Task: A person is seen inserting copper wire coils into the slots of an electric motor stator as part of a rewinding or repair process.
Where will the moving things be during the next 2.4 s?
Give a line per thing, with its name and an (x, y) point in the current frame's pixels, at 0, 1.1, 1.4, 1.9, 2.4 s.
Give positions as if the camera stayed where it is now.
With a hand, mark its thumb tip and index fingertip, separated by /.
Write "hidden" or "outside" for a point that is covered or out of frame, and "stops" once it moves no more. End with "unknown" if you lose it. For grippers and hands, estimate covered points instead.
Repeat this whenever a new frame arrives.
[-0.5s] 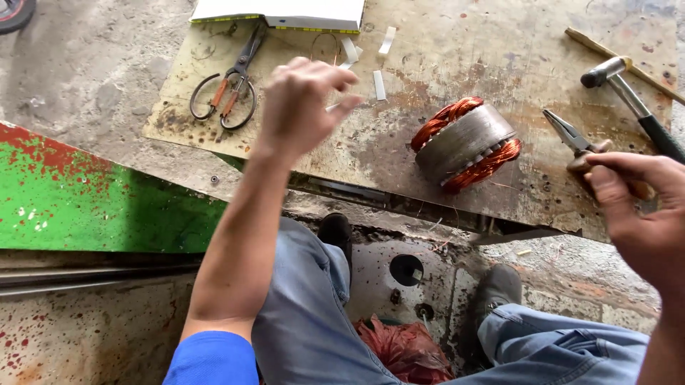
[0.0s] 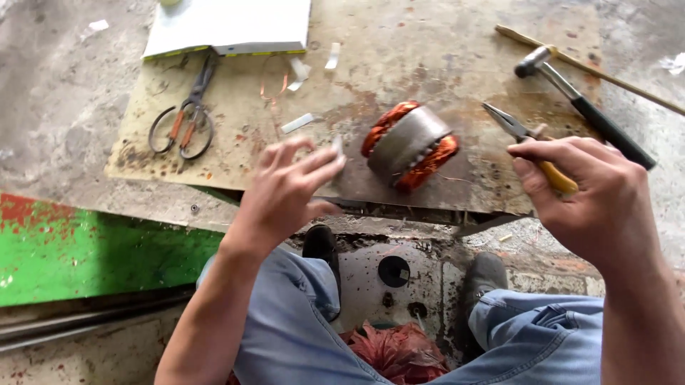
small white insulation paper strip: (338, 148) (486, 199) (478, 206) (472, 208) (474, 202)
left hand: (337, 204)/(341, 160) (492, 216)/(490, 188) (484, 223)/(482, 198) (477, 223)/(473, 201) (472, 210)/(475, 199)
right hand: (516, 163)/(513, 150) (477, 206)/(484, 173) (480, 213)/(475, 185) (479, 214)/(475, 193) (479, 207)/(475, 194)

